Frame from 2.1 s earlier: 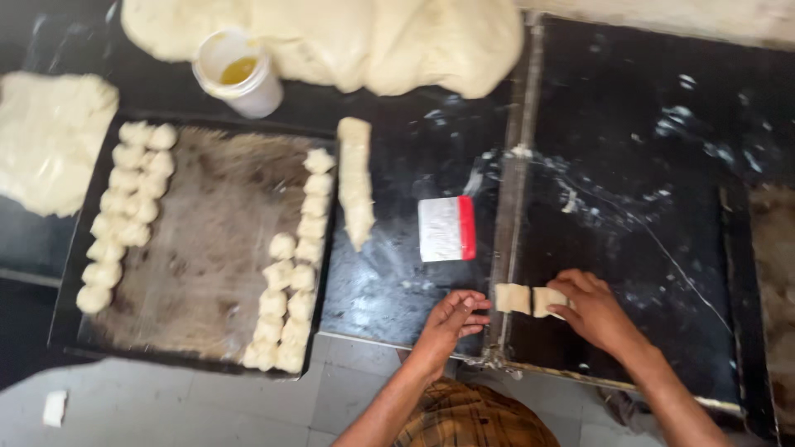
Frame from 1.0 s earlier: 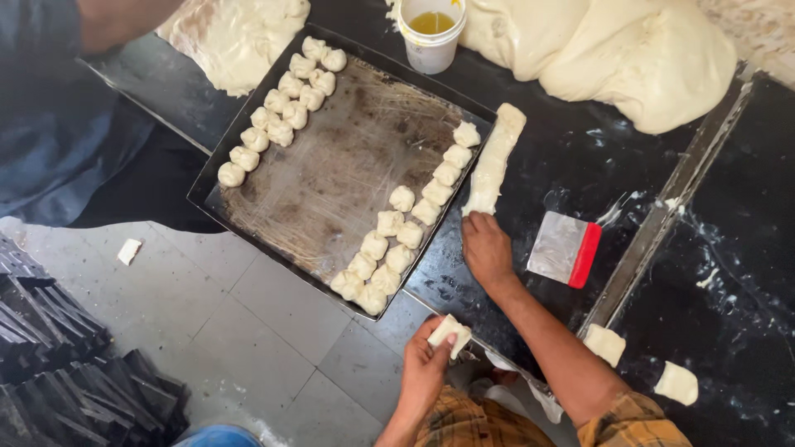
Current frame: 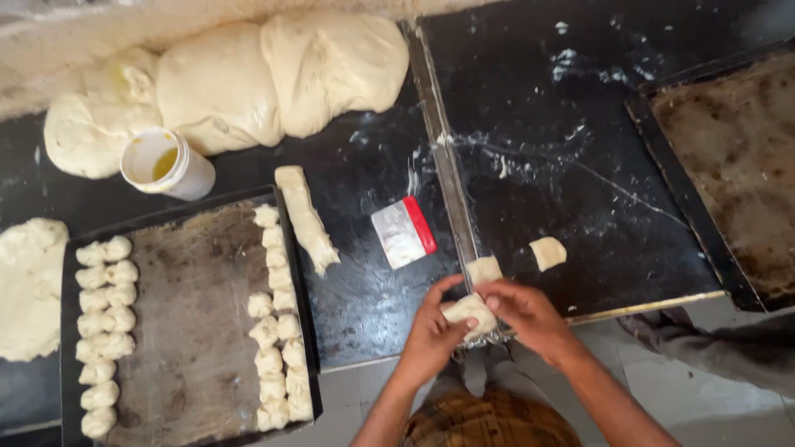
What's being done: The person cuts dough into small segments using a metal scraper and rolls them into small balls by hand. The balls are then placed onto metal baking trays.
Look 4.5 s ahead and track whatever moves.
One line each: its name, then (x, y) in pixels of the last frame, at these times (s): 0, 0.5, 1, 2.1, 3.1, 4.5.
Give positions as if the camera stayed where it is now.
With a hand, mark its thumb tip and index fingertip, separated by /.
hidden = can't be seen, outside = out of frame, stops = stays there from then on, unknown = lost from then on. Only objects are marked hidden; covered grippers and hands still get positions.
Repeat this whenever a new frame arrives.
dough piece: (470, 315) (570, 354) outside outside outside outside
square metal baking tray: (739, 174) (739, 174) (739, 174) (739, 174) (723, 167) outside
left hand: (473, 325)/(463, 288) (556, 349)/(572, 338) outside outside (724, 267)/(704, 274) outside
right hand: (489, 308)/(476, 298) (573, 375)/(577, 357) outside/(727, 440) outside outside outside

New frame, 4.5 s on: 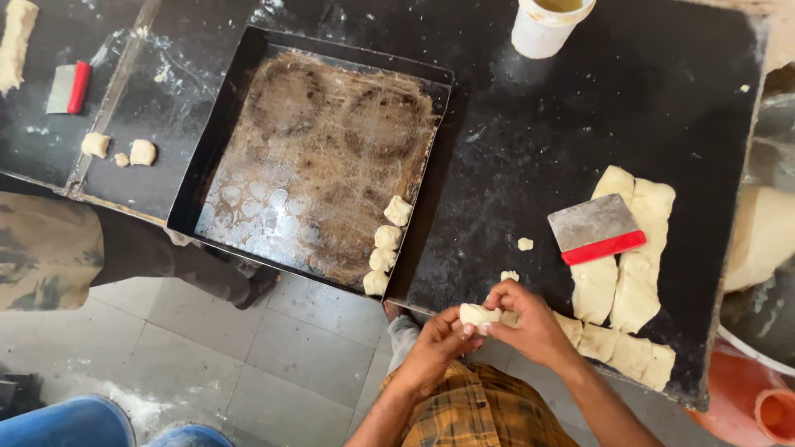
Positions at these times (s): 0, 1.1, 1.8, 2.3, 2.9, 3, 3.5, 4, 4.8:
dough piece: (478, 317) (464, 319) (481, 306) (482, 306) (444, 269) (428, 216) (422, 199) stops
left hand: (469, 327)/(480, 317) (443, 343)/(467, 311) (472, 301)/(489, 289) (483, 309)/(490, 284) (406, 275)/(412, 249) (407, 261)/(392, 228) (406, 227)/(403, 210) (468, 297)/(472, 277) (485, 306)/(500, 292)
right hand: (484, 326)/(489, 311) (474, 316)/(477, 256) (476, 339)/(481, 300) (480, 334)/(479, 318) (454, 272)/(434, 255) (437, 212)/(424, 203) (420, 194)/(407, 169) (498, 331)/(496, 310) (501, 319)/(489, 305)

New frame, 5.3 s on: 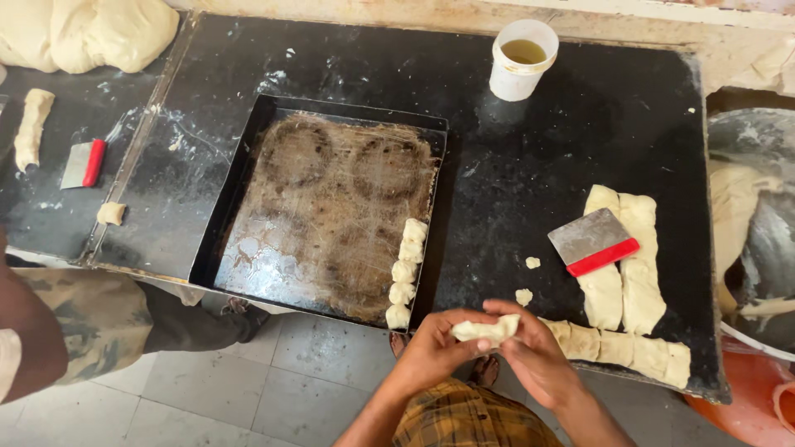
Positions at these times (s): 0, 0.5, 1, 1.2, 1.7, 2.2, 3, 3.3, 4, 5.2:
dough piece: (486, 330) (491, 343) (514, 305) (504, 297) (493, 286) (499, 310) (425, 211) stops
dough piece: (558, 338) (558, 338) (558, 338) (558, 338) (558, 338) (558, 338) (558, 338) (558, 338) (516, 330) (502, 323)
left hand: (489, 345)/(496, 324) (492, 343)/(497, 333) (504, 297)/(517, 289) (516, 299)/(515, 288) (477, 274)/(498, 276) (503, 321)/(511, 296) (413, 259)/(410, 240) (428, 260)/(422, 242) (516, 324)/(527, 320) (497, 329)/(493, 295)
right hand: (502, 339)/(489, 308) (488, 328)/(491, 319) (517, 336)/(542, 305) (524, 319)/(524, 304) (562, 297)/(558, 271) (498, 315)/(502, 267) (421, 211)/(412, 206) (470, 216)/(466, 191) (530, 339)/(526, 298) (514, 311)/(509, 297)

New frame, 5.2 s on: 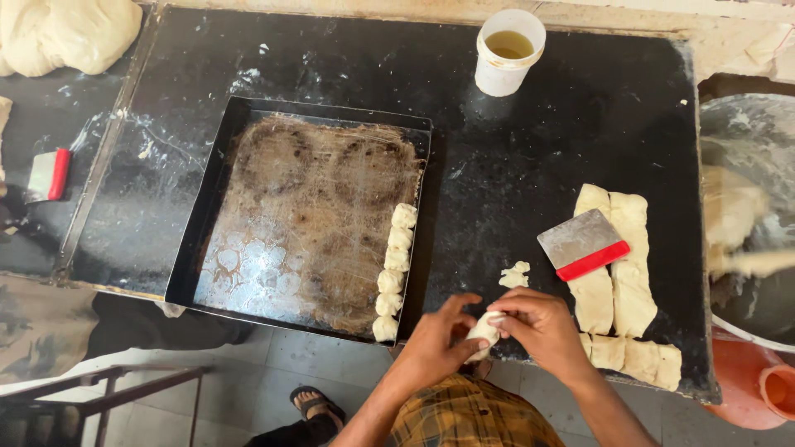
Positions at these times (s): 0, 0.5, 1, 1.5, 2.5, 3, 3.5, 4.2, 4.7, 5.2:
dough piece: (484, 333) (476, 295) (488, 296) (521, 290) (478, 277) (404, 184) (401, 178) stops
dough piece: (583, 348) (583, 348) (583, 348) (583, 348) (583, 348) (583, 348) (583, 348) (536, 341) (516, 337) (489, 325)
left hand: (477, 344)/(473, 308) (468, 285)/(479, 274) (503, 301)/(497, 284) (513, 272)/(522, 270) (439, 287)/(440, 263) (356, 268)/(367, 260) (426, 281)/(438, 275) (541, 347)/(540, 331) (503, 324)/(524, 326) (493, 339)/(494, 321)
right hand: (495, 323)/(490, 309) (478, 329)/(494, 298) (507, 337)/(507, 324) (572, 313)/(571, 278) (486, 280)/(469, 262) (407, 186)/(391, 175) (570, 326)/(566, 305) (557, 351)/(551, 319) (534, 366)/(525, 348) (511, 332)/(499, 312)

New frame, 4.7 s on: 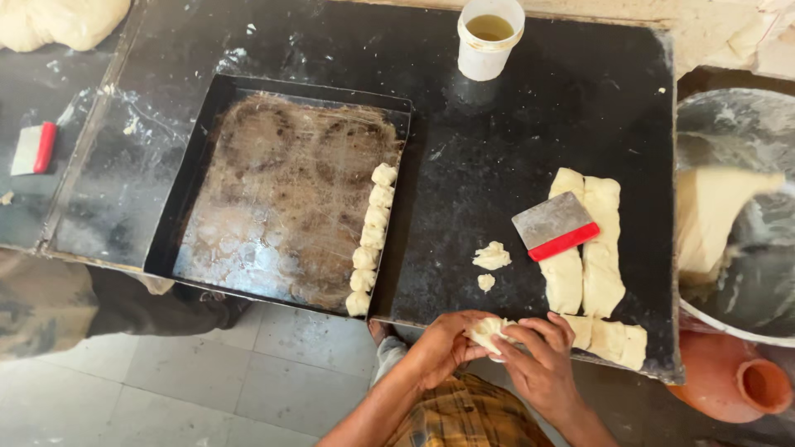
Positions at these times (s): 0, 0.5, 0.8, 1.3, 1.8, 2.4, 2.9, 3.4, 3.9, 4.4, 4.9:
dough piece: (489, 334) (464, 322) (458, 335) (461, 305) (458, 304) (464, 318) (424, 232) (381, 152) (379, 144) stops
dough piece: (578, 332) (578, 332) (578, 332) (578, 332) (578, 332) (578, 332) (578, 332) (578, 332) (578, 332) (549, 340) (520, 340)
left hand: (473, 320)/(495, 322) (461, 332)/(462, 314) (453, 330)/(464, 313) (457, 303)/(465, 291) (467, 304)/(468, 286) (451, 331)/(470, 303) (360, 253)/(379, 228) (359, 251)/(362, 234) (380, 191)/(370, 176) (527, 335)/(535, 320) (519, 338)/(527, 330)
right hand: (502, 360)/(493, 342) (481, 326)/(470, 308) (460, 330)/(452, 316) (463, 333)/(469, 314) (534, 329)/(525, 306) (459, 307)/(447, 263) (431, 227)/(416, 214) (394, 140)/(379, 121) (599, 309)/(600, 297) (549, 352)/(554, 332) (531, 340)/(526, 324)

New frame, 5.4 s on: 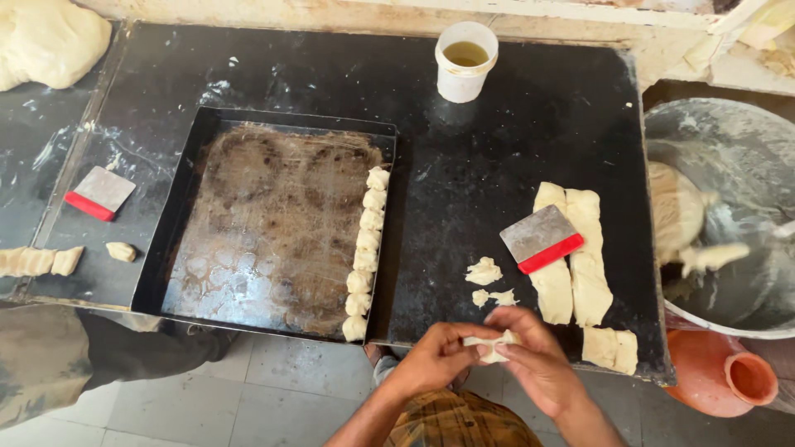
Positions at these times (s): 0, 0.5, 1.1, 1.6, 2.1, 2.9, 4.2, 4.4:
dough piece: (492, 346) (461, 329) (433, 311) (390, 160) (378, 148) stops
dough piece: (599, 346) (599, 346) (599, 346) hidden hidden (568, 344) (467, 285) (447, 293)
left hand: (491, 350)/(503, 339) (456, 324)/(467, 309) (425, 310)/(433, 287) (337, 274)/(344, 257) (346, 277)/(360, 270) (506, 345)/(516, 348) (447, 308)/(468, 292) (447, 307)/(457, 290)
right hand: (503, 347)/(497, 311) (462, 342)/(458, 319) (446, 287)/(424, 271) (398, 162)/(385, 148) (441, 169)/(445, 152) (569, 362)/(574, 347) (464, 297)/(477, 275) (476, 282)/(450, 265)

